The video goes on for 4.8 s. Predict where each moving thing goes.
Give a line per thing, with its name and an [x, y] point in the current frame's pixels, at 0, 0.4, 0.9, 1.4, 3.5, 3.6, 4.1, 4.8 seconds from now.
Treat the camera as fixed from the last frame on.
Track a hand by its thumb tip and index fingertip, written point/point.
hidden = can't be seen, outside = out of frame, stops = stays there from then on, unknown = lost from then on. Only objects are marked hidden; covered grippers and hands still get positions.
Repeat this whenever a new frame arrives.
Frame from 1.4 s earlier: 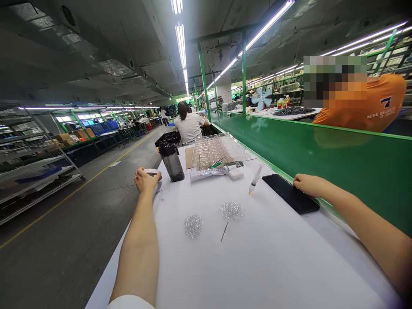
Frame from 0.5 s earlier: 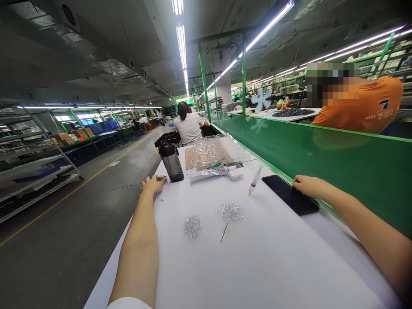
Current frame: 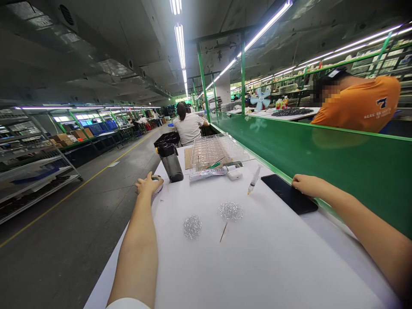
left hand: [162, 179]/[149, 175] [158, 174]/[143, 167] [160, 173]/[148, 168] [161, 173]/[148, 169] [162, 177]/[145, 173] [162, 176]/[143, 169] [160, 176]/[144, 167] [165, 181]/[158, 183]

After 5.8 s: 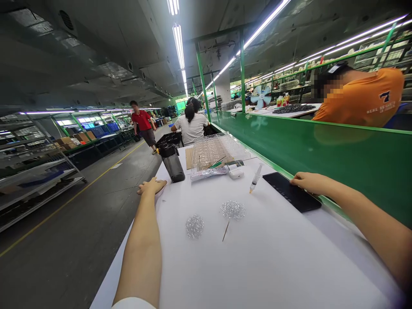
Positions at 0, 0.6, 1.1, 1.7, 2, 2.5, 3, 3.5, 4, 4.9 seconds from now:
roll of tape: [159, 185] [154, 179] [160, 181] [162, 181] [162, 182] [159, 181] [152, 176] [156, 177] [161, 181] [162, 183]
left hand: [164, 182]/[156, 179] [161, 175]/[149, 171] [165, 176]/[155, 178] [167, 180]/[157, 180] [168, 182]/[157, 178] [165, 179]/[149, 176] [161, 175]/[143, 169] [162, 173]/[147, 166] [164, 179]/[156, 182] [168, 180]/[155, 179]

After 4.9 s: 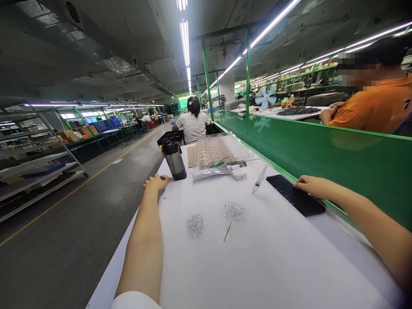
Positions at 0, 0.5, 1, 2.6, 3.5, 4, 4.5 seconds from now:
roll of tape: [164, 180] [158, 174] [157, 176] [163, 181] [159, 177] [161, 178] [163, 178]
left hand: [170, 178]/[157, 175] [164, 172]/[150, 166] [164, 171]/[149, 161] [170, 178]/[158, 177] [165, 171]/[153, 166] [168, 180]/[156, 178] [168, 179]/[159, 176]

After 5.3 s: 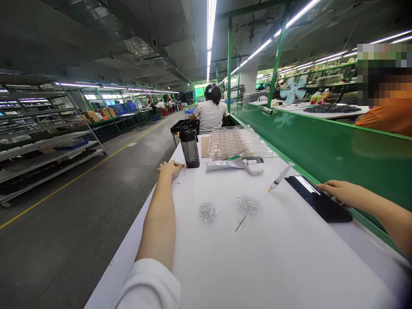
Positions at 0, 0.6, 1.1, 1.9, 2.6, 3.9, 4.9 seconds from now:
roll of tape: [176, 166] [170, 159] [175, 164] [176, 166] [170, 162] [175, 162] [177, 165]
left hand: [181, 165]/[173, 163] [176, 158]/[167, 150] [180, 166]/[170, 164] [183, 165]/[174, 163] [175, 158]/[162, 153] [177, 160]/[168, 164] [183, 166]/[173, 160]

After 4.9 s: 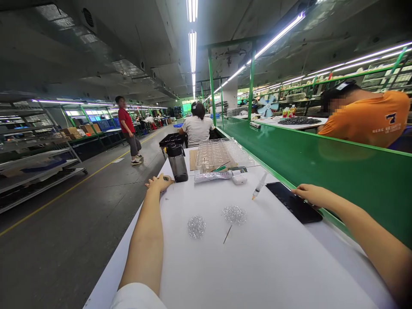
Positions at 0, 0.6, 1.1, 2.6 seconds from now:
roll of tape: [167, 180] [159, 172] [164, 175] [166, 181]
left hand: [173, 180]/[162, 175] [166, 169]/[150, 164] [169, 170]/[155, 167] [167, 177]/[166, 182]

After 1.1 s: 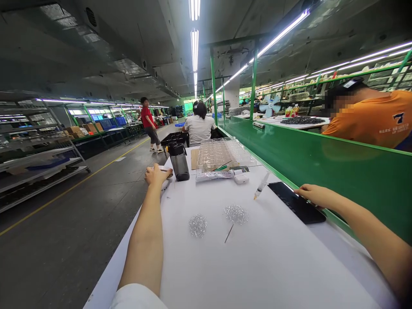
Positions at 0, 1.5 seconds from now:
left hand: [170, 169]/[156, 166] [168, 176]/[167, 181]

